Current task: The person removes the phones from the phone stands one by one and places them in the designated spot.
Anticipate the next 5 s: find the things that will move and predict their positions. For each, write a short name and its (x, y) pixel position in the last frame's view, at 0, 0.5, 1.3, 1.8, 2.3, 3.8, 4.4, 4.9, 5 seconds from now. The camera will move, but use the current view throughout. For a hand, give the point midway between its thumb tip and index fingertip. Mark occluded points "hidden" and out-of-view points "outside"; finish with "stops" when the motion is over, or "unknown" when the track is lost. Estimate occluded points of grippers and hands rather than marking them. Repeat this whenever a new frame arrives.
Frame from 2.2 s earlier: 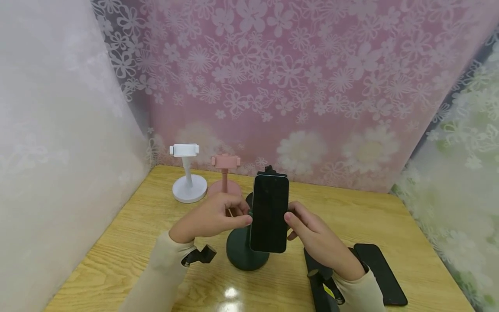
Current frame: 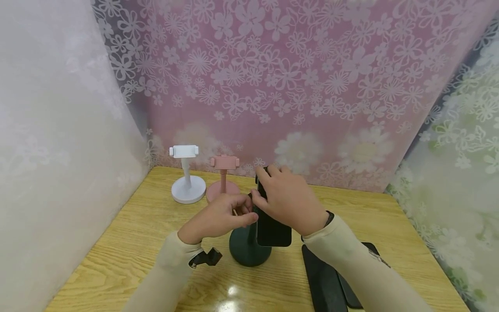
left hand: (260, 216) (262, 212) (271, 208) stops

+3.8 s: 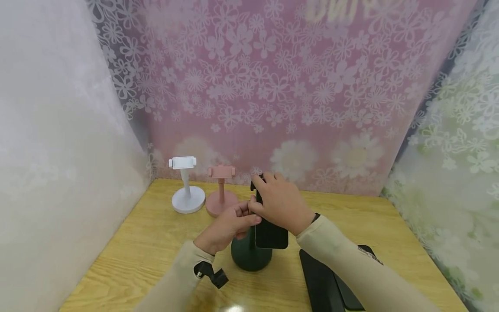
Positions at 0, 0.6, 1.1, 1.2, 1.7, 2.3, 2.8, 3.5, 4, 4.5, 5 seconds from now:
black-screened smartphone: (271, 217) (270, 218) (270, 220) (270, 221) (271, 221) (268, 217) (312, 213) (331, 220) (315, 221) (317, 226) (315, 229)
right hand: (259, 189) (259, 189) (259, 191) (259, 191) (259, 189) (268, 186) (326, 187) (330, 198) (313, 201) (318, 205) (316, 208)

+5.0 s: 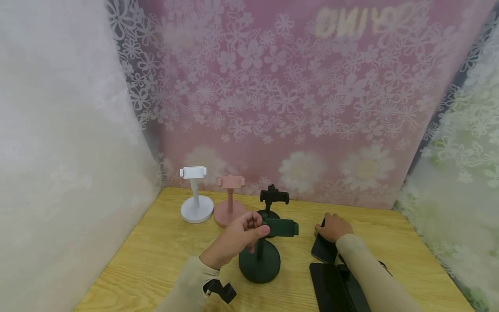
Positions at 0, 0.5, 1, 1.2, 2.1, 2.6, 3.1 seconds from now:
black-screened smartphone: (326, 243) (329, 247) (336, 248) stops
dark green phone stand: (260, 250) (260, 249) (260, 250) (260, 249) (261, 250) (294, 233) hidden
left hand: (270, 226) (271, 226) (271, 226) (272, 226) (268, 224) (254, 218) unknown
right hand: (326, 221) (330, 226) (341, 237) (331, 223) (296, 227) (328, 197) unknown

